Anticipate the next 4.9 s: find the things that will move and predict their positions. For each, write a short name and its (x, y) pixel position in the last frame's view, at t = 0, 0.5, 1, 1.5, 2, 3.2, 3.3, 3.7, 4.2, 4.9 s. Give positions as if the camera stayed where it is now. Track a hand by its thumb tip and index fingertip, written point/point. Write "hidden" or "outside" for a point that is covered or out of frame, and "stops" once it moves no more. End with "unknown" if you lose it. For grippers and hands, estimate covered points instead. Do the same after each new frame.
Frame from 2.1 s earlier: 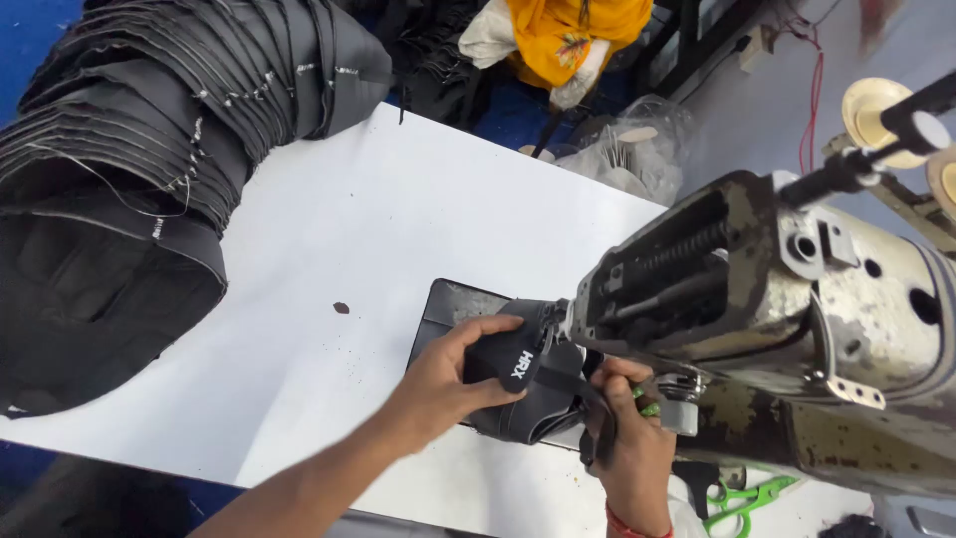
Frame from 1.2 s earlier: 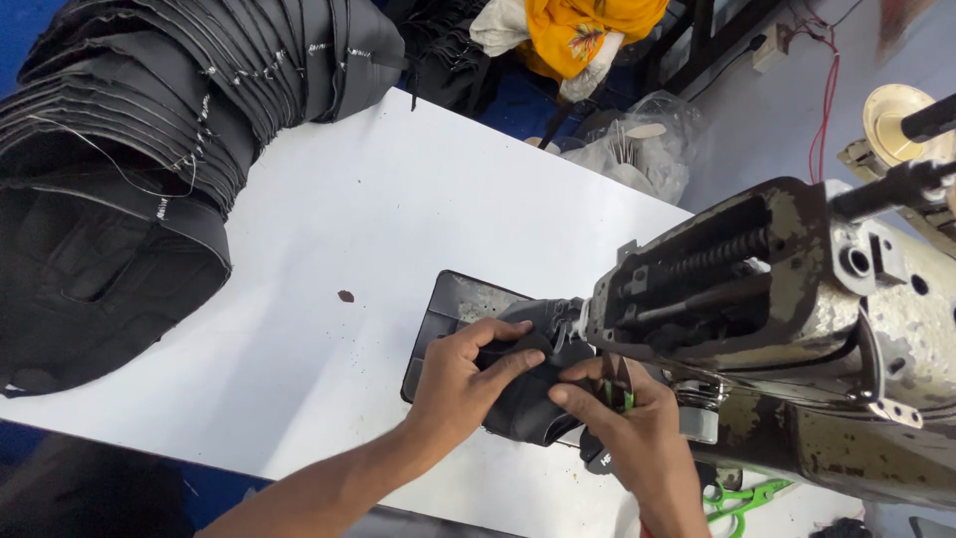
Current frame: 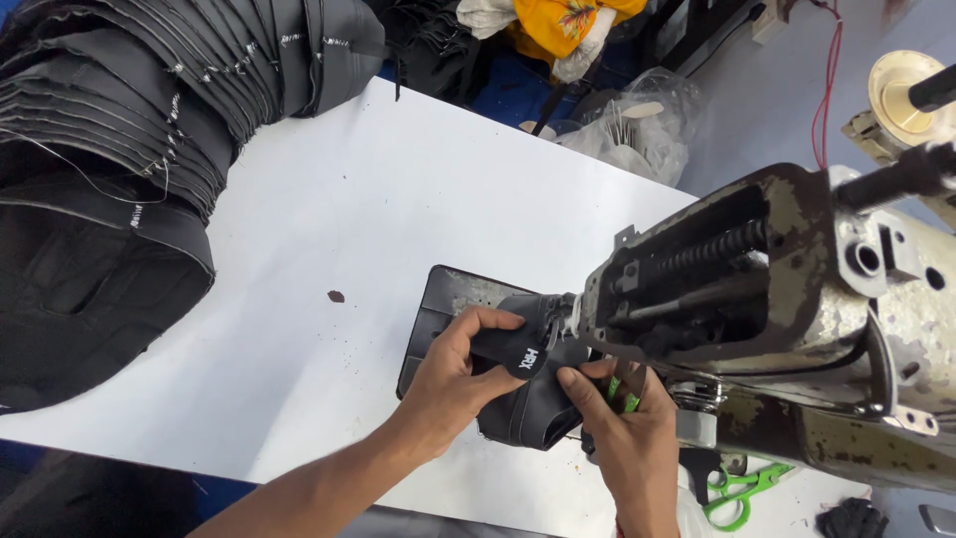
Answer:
black shoe upper: (527, 377) (528, 374) (528, 374) (531, 376) (531, 370) (524, 335) (525, 328) (519, 326) (532, 325) (523, 302)
green thread snips: (623, 389) (624, 385) (651, 398) (638, 392) (619, 383) (617, 366) (616, 360) (584, 436) (556, 465) (584, 409)
left hand: (528, 368)/(522, 329) (528, 370)/(519, 329) (530, 361)/(517, 328) (536, 363)/(518, 329) (535, 359)/(507, 304) (521, 330)/(509, 303) (520, 329)/(506, 314) (521, 348)/(520, 297) (532, 354)/(493, 278) (526, 336)/(480, 264)
right hand: (567, 374)/(579, 376) (569, 372)/(575, 378) (608, 365)/(592, 367) (587, 372)/(583, 370) (563, 365)/(584, 370) (575, 364)/(588, 341) (580, 371)/(561, 332) (547, 405)/(579, 381) (521, 422)/(551, 385) (559, 372)/(573, 337)

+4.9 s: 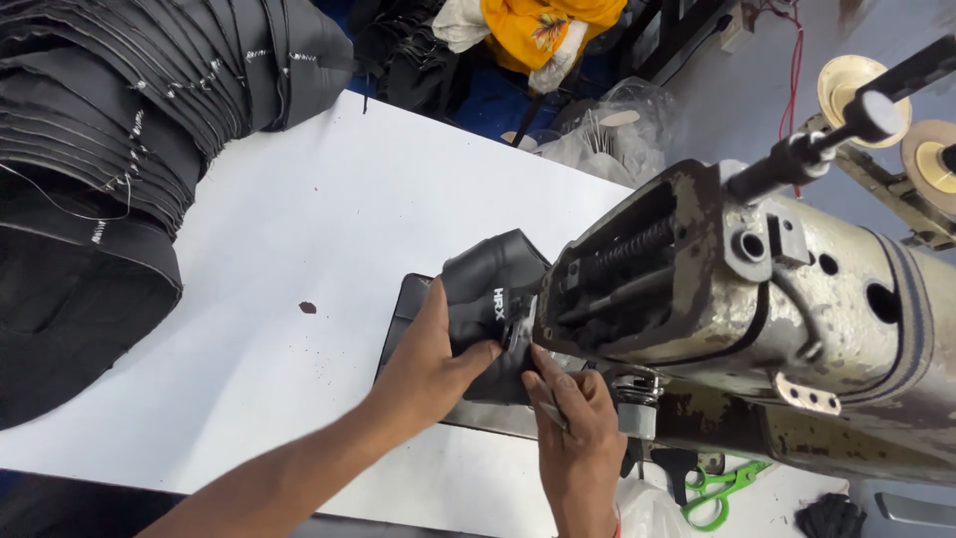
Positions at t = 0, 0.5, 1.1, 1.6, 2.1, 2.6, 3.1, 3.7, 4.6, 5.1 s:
black shoe upper: (493, 314) (485, 320) (455, 348) (468, 370) (467, 370) (469, 368) (477, 343) (469, 316) (481, 316) (481, 316)
black shoe upper: (69, 314) (69, 314) (69, 314) (69, 314) (69, 314) (69, 314) (69, 314) (69, 314) (69, 314) (47, 394)
green thread snips: (554, 417) (571, 421) (532, 432) (525, 454) (538, 432) (545, 424) (543, 404) (540, 405) hidden hidden
left hand: (495, 347)/(451, 277) (470, 308)/(449, 353) (463, 393)/(489, 422) (486, 342)/(486, 281) (476, 376)/(477, 321) (472, 374)/(481, 315) (482, 340)/(492, 288) (502, 306)/(541, 264) (77, 283)/(55, 262) outside
right hand: (530, 381)/(542, 346) (540, 387)/(552, 360) (526, 424)/(527, 360) (526, 411)/(517, 373) (537, 400)/(522, 355) (544, 392)/(527, 354) (558, 374)/(534, 335) (551, 385)/(543, 344) (602, 373)/(613, 368) (618, 353)/(627, 364)

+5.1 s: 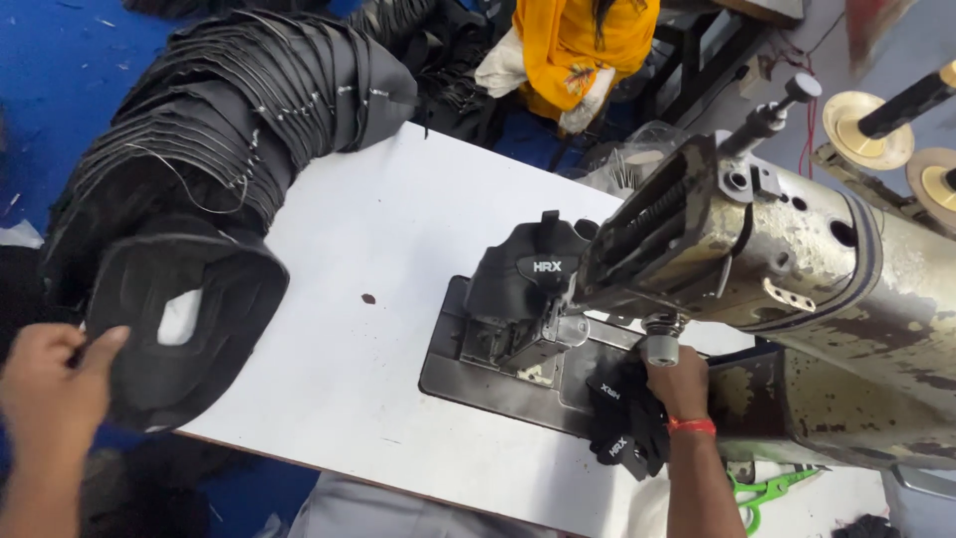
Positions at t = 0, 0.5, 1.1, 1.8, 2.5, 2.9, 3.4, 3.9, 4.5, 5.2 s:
black shoe upper: (182, 326) (383, 399) (433, 412) (535, 468) (556, 465) (558, 464) (532, 458) (532, 459) (528, 446) (537, 345)
black HRX logo patch: hidden hidden (614, 441) (600, 495) (545, 501) (549, 497) (545, 485) (543, 483) (535, 476) (540, 369)
green thread snips: hidden hidden (673, 461) outside outside outside (623, 464) (623, 462) (627, 462) (615, 348)
left hand: (112, 347)/(70, 360) (383, 413)/(365, 350) (428, 486)/(418, 447) (536, 490)/(531, 438) (547, 481)/(523, 460) (549, 467)/(524, 447) (548, 457)/(528, 442) (548, 454)/(523, 441) (534, 442)/(523, 437) (534, 339)/(519, 351)
right hand: (646, 356)/(655, 368) (675, 351)/(674, 355) (625, 459)/(624, 440) (621, 517)/(626, 504) (563, 507)/(569, 496) (586, 506)/(588, 499) (556, 475)/(588, 427) (557, 471)/(586, 442) (562, 475)/(599, 445) (554, 354)/(587, 322)

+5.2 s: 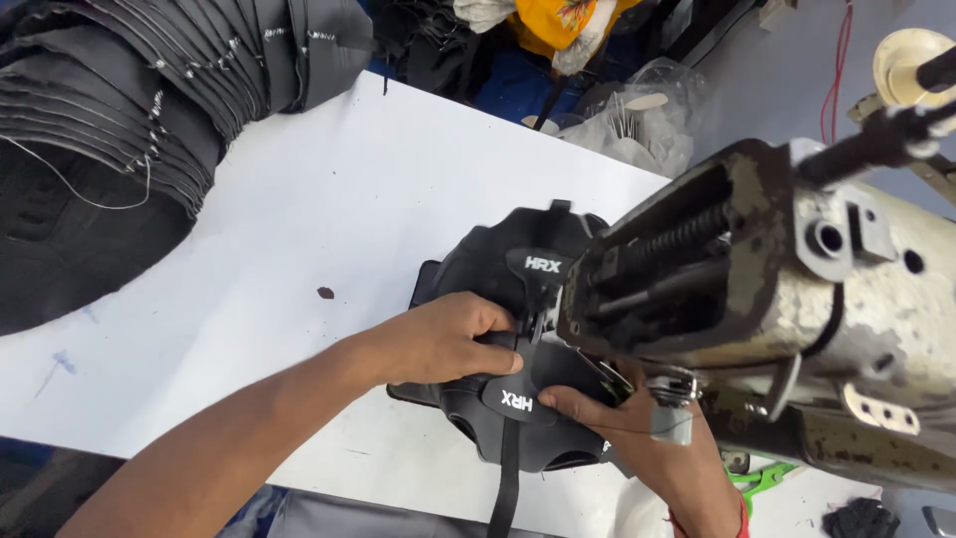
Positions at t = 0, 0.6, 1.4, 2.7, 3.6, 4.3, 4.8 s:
black shoe upper: (515, 392) (511, 377) (495, 373) (513, 388) (510, 359) (469, 330) (481, 354)
black HRX logo patch: (521, 402) (515, 378) (500, 347) (499, 330) (497, 318) (493, 305) (495, 314)
green thread snips: (612, 380) (607, 363) (584, 370) (596, 390) hidden hidden hidden
left hand: (514, 367)/(498, 374) (505, 359)/(517, 340) (486, 332)/(513, 312) (500, 353)/(503, 289) (501, 338)/(476, 276) (492, 385)/(475, 319) (496, 284)/(476, 273)
right hand: (538, 391)/(579, 340) (539, 385)/(570, 340) (529, 373)/(556, 362) (549, 372)/(579, 366) (584, 317)/(573, 301) (617, 295)/(613, 282) (665, 327)/(661, 312)

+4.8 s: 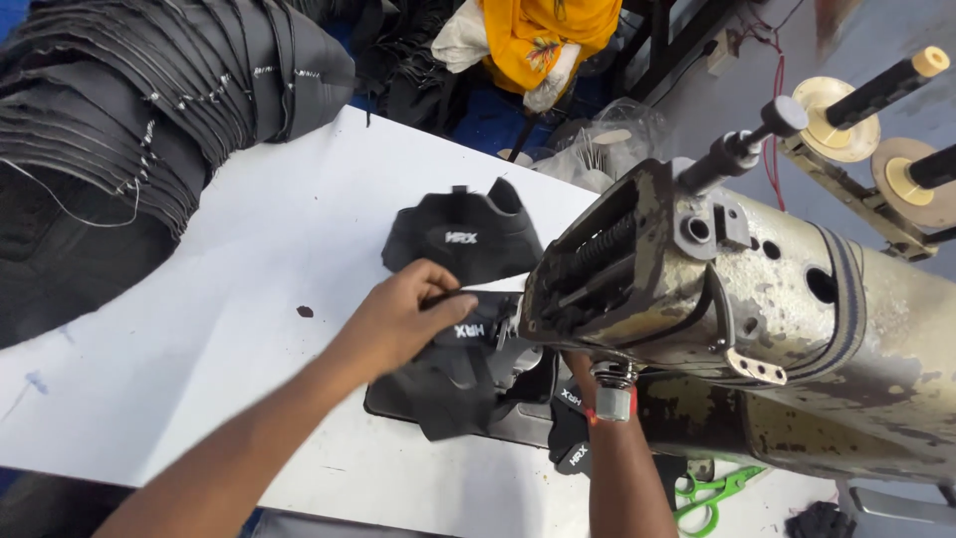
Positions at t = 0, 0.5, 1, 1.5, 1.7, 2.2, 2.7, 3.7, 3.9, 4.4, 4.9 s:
black shoe upper: (460, 239) (377, 311) (390, 322) (410, 257) (411, 246) (429, 170) (450, 159) stops
black shoe upper: (456, 362) (452, 435) (452, 435) (452, 435) (452, 435) (452, 435) (477, 416) (474, 393) (480, 396) stops
black HRX logo patch: (469, 329) (483, 383) (483, 383) (483, 383) (483, 383) (483, 383) (488, 374) (500, 372) stops
green thread snips: hidden hidden (562, 472) (588, 469) (599, 468) (624, 466) (618, 419) (586, 400) (588, 405) (583, 396) (582, 393)
left hand: (470, 303)/(453, 294) (394, 343)/(321, 273) (421, 406)/(397, 393) (385, 366)/(361, 377) (373, 373)/(381, 368) (428, 326)/(410, 228) (490, 391)/(481, 338) (487, 383)/(486, 335) (492, 379)/(486, 337) stops
right hand: (625, 343)/(622, 330) (619, 438)/(629, 421) (526, 475)/(556, 439) (436, 373)/(479, 363) (439, 357)/(472, 349) (568, 433)/(582, 421) (599, 400)/(580, 411) (540, 391)/(550, 391) (534, 398)/(544, 388) (533, 391)/(541, 386) (530, 390)/(537, 388)

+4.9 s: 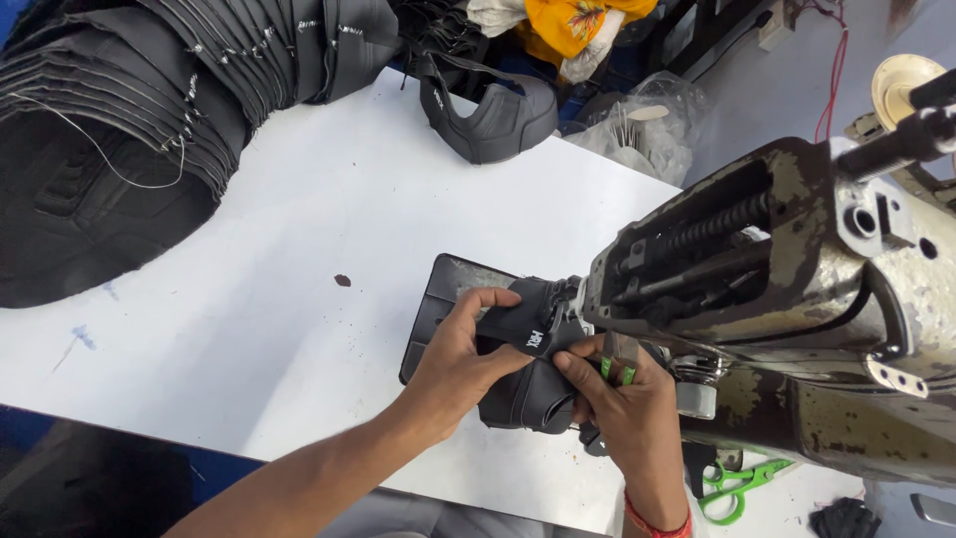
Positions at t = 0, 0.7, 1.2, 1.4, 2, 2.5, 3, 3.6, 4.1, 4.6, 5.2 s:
black shoe upper: (530, 359) (540, 361) (539, 353) (536, 347) (539, 322) (555, 307) (539, 299) (572, 295) (567, 291) (586, 272) (540, 285)
black HRX logo patch: (535, 339) (532, 343) (535, 342) (533, 341) (526, 337) (533, 313) (533, 312) (538, 297) (524, 283) (542, 279) (499, 299)
green thread snips: (618, 362) (640, 374) (619, 369) (617, 365) (610, 368) (614, 352) (569, 431) (548, 420) (590, 378) (569, 400) (608, 432)
left hand: (532, 345)/(518, 304) (539, 349)/(518, 303) (530, 359)/(514, 295) (509, 316)/(528, 325) (528, 330)/(521, 322) (528, 307)/(515, 293) (527, 337)/(529, 276) (531, 324)/(515, 260) (520, 319)/(471, 256) (522, 314)/(507, 240) (485, 336)/(480, 383)
right hand: (564, 356)/(571, 355) (590, 364)/(591, 349) (567, 354)/(582, 334) (564, 351)/(582, 330) (559, 348)/(578, 330) (570, 324)/(583, 333) (534, 405)/(552, 365) (533, 386)/(554, 346) (568, 358)/(577, 321) (551, 365)/(571, 329) (583, 375)/(607, 349)

